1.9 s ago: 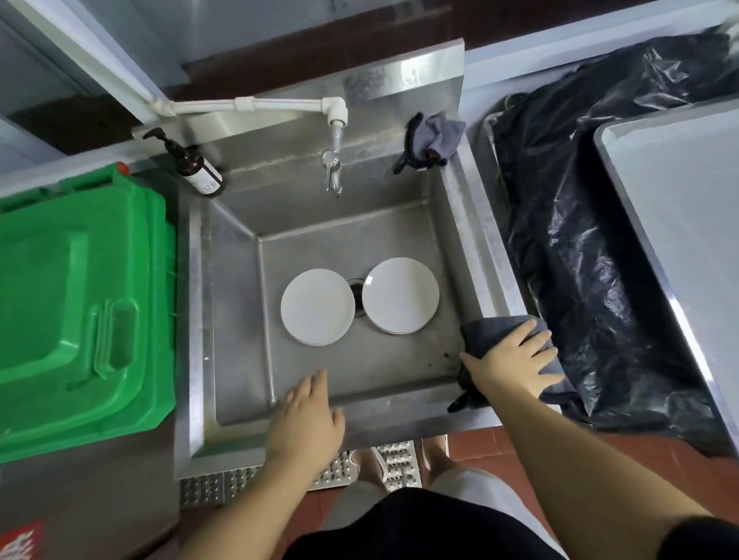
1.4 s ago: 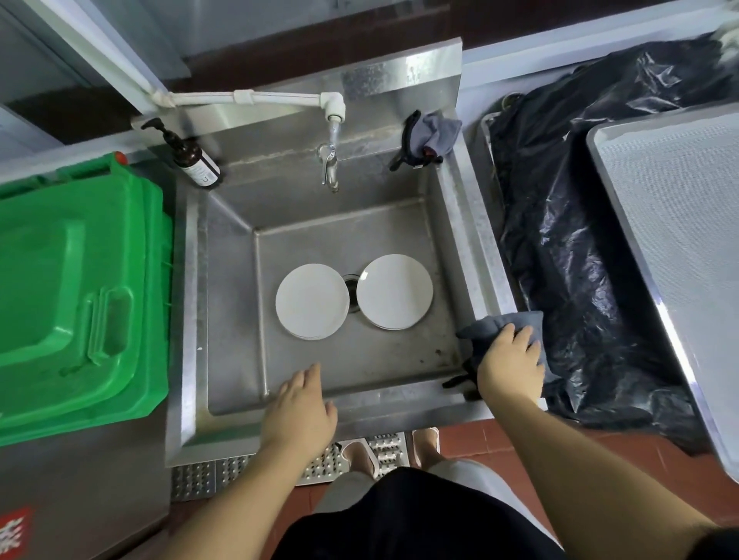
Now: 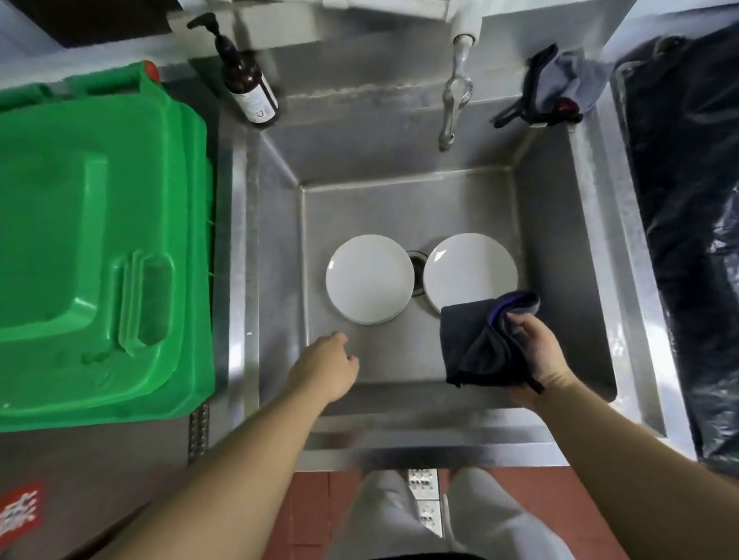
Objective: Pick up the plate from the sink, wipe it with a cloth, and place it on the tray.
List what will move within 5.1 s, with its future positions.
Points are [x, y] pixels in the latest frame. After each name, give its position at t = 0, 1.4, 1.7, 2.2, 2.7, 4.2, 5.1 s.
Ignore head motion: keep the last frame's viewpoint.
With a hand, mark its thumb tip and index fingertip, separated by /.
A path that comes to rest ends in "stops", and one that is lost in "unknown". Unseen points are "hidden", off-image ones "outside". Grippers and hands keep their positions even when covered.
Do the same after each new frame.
white round plate: [369, 278] [370, 276] [362, 276] [345, 298] [386, 300] hidden hidden
dark grey cloth with purple lining: [487, 341] [458, 309] [458, 310] [476, 322] [559, 301] [662, 138] hidden
left hand: [349, 353]/[342, 337] [342, 306]/[338, 304] [333, 307]/[329, 302] [331, 316]/[324, 305] [361, 339]/[363, 314] unknown
right hand: [508, 314]/[487, 317] [481, 297]/[466, 293] [483, 298]/[466, 292] [507, 299]/[486, 293] [584, 253]/[548, 259] [472, 153]/outside unknown

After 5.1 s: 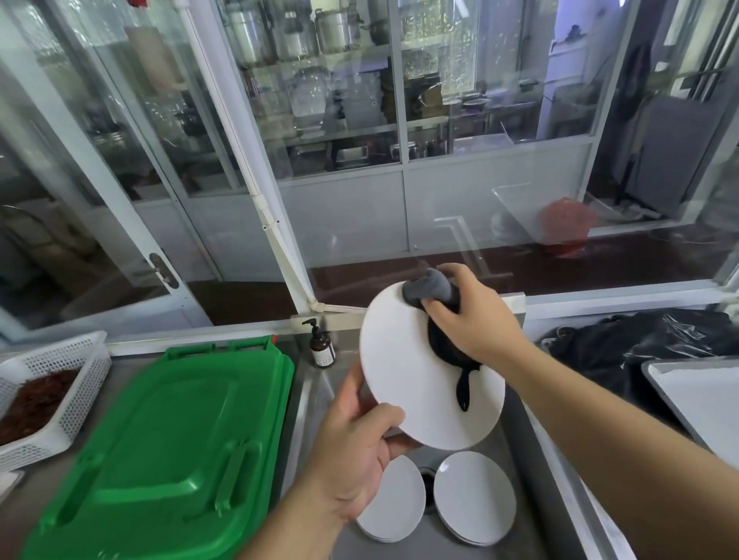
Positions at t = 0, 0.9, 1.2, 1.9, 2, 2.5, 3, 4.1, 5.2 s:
white round plate: [427, 367] [426, 359] [427, 371] [430, 391] [429, 384] [428, 356] [432, 364] [432, 355] [447, 376]
dark grey cloth with purple lining: [445, 321] [478, 361] [480, 352] [484, 375] [482, 368] [478, 377] [486, 361] [480, 371] [460, 322]
left hand: [406, 419]/[395, 352] [396, 396]/[396, 361] [375, 352]/[387, 355] [377, 357]/[387, 357] [373, 350]/[387, 354] [403, 365]/[404, 360] [388, 341]/[396, 349] [409, 385]/[414, 366] [436, 410]/[425, 338]
right hand: [425, 300]/[432, 278] [472, 336]/[465, 340] [472, 326]/[466, 334] [477, 344]/[473, 348] [476, 338]/[472, 342] [480, 359]/[472, 359] [485, 334]/[478, 333] [481, 351]/[481, 362] [439, 309]/[450, 263]

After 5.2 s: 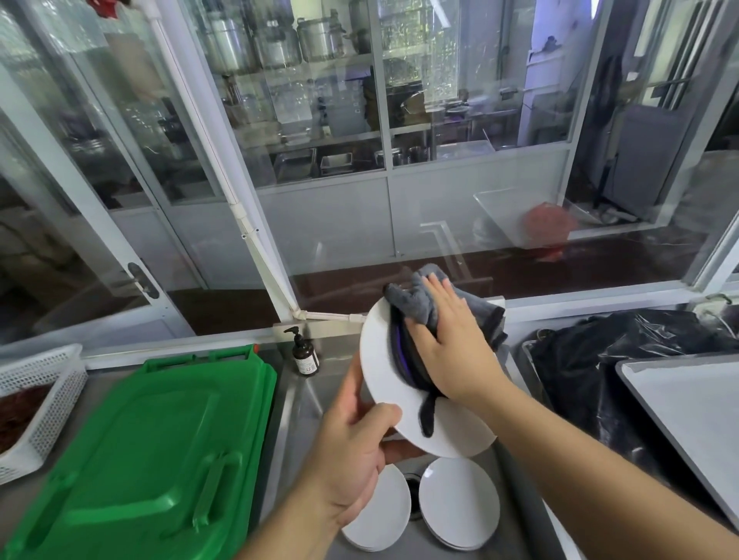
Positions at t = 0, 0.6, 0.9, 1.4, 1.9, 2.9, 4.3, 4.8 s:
white round plate: [418, 383] [460, 365] [432, 392] [412, 355] [427, 336] [393, 379] [408, 393] [403, 399]
dark grey cloth with purple lining: [433, 329] [410, 371] [436, 333] [422, 375] [446, 360] [479, 394] [485, 417] [491, 401]
left hand: [407, 418]/[396, 346] [409, 404]/[422, 388] [419, 422]/[405, 349] [406, 412]/[391, 340] [431, 424]/[421, 339] [336, 380]/[351, 370] [381, 420]/[381, 392] [349, 387]/[357, 368]
right hand: [412, 316]/[423, 271] [393, 391]/[373, 340] [414, 323]/[421, 280] [421, 356]/[410, 347] [411, 336]/[415, 345] [482, 344]/[443, 346] [465, 384]/[452, 385] [475, 373]/[455, 376]

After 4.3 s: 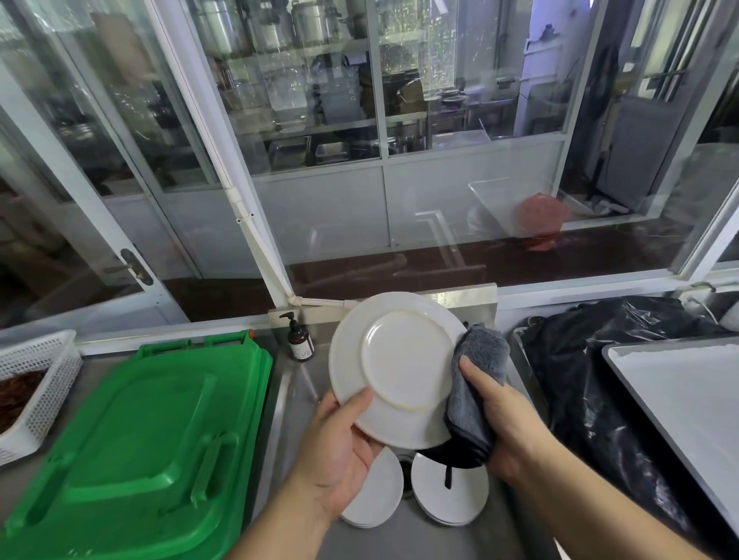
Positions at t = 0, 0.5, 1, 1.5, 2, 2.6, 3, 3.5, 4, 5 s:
white round plate: [401, 369] [395, 375] [408, 378] [392, 352] [401, 375] [397, 367] [390, 360] [400, 364] [387, 349] [380, 334]
dark grey cloth with purple lining: [475, 393] [481, 376] [480, 373] [460, 369] [475, 351] [467, 368] [464, 351] [471, 359] [451, 368] [433, 359]
left hand: [374, 395]/[375, 369] [343, 363]/[351, 345] [366, 380]/[374, 366] [352, 355]/[359, 337] [346, 336]/[358, 333] [356, 358]/[366, 347] [342, 343]/[355, 330] [343, 346]/[362, 336] [369, 356]/[377, 341] [374, 359]/[383, 339]
right hand: [456, 361]/[443, 364] [465, 350]/[446, 354] [471, 345]/[452, 347] [458, 341]/[435, 341] [462, 328]/[442, 333] [459, 338]/[437, 342] [454, 319]/[437, 322] [462, 325]/[439, 332] [450, 333]/[432, 342] [415, 366]/[430, 319]

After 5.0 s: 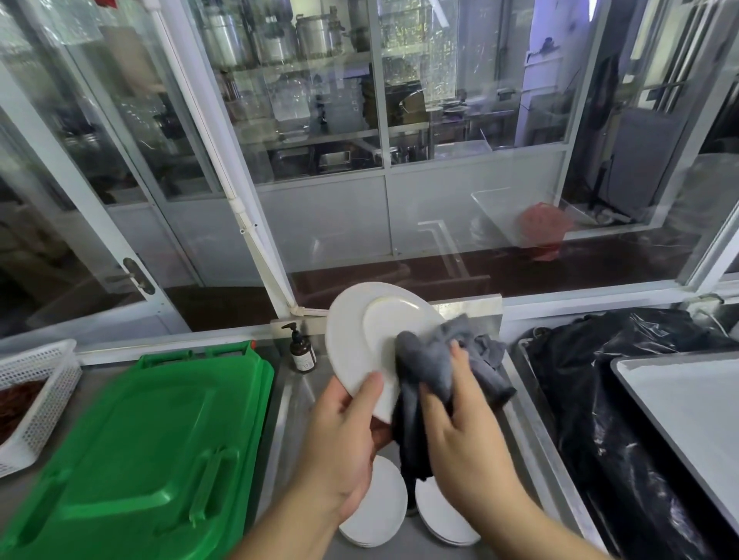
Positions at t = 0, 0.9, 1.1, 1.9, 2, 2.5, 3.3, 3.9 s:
white round plate: [387, 350] [385, 351] [408, 357] [398, 351] [404, 350] [414, 346] [414, 402] [468, 429]
dark grey cloth with purple lining: [441, 375] [388, 394] [387, 377] [432, 385] [432, 388] [465, 361] [501, 404] [581, 459]
left hand: [381, 375]/[390, 354] [387, 392]/[391, 364] [386, 411]/[397, 384] [406, 403]/[402, 424] [407, 415]/[401, 432] [408, 441]/[440, 371] [351, 413]/[371, 407] [401, 424]/[419, 427]
right hand: [423, 383]/[438, 334] [385, 395]/[369, 350] [382, 391]/[356, 339] [425, 356]/[413, 367] [423, 358]/[408, 368] [425, 337]/[423, 336] [471, 407]/[473, 405] [546, 447]/[555, 437]

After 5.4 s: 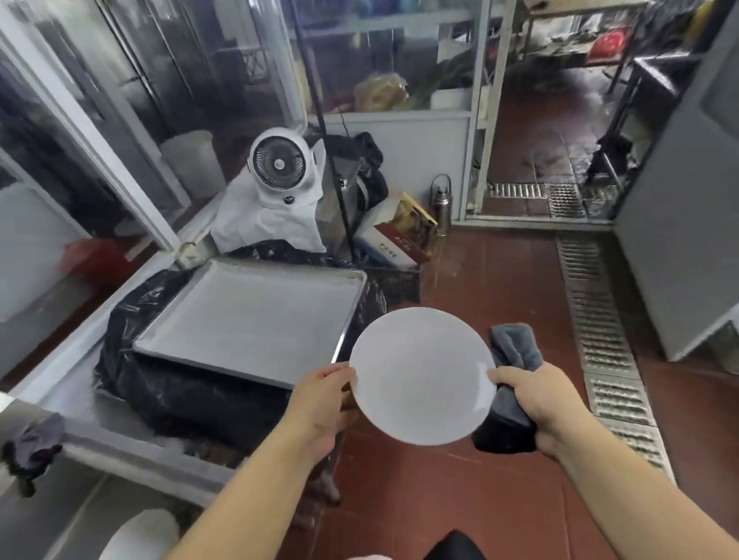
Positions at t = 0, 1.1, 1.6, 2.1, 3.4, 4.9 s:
white round plate: [423, 375] [370, 230] [320, 239] [261, 275] [227, 290] [267, 271]
dark grey cloth with purple lining: [509, 388] [426, 240] [354, 234] [293, 262] [273, 278] [313, 289]
left hand: [355, 377]/[366, 370] [338, 261]/[344, 251] [299, 283]/[296, 278] [255, 323]/[250, 319] [235, 342]/[230, 328] [320, 357]/[301, 361]
right hand: [487, 378]/[491, 373] [409, 240]/[417, 237] [346, 241]/[347, 239] [290, 270]/[291, 265] [269, 280]/[273, 277] [313, 285]/[308, 291]

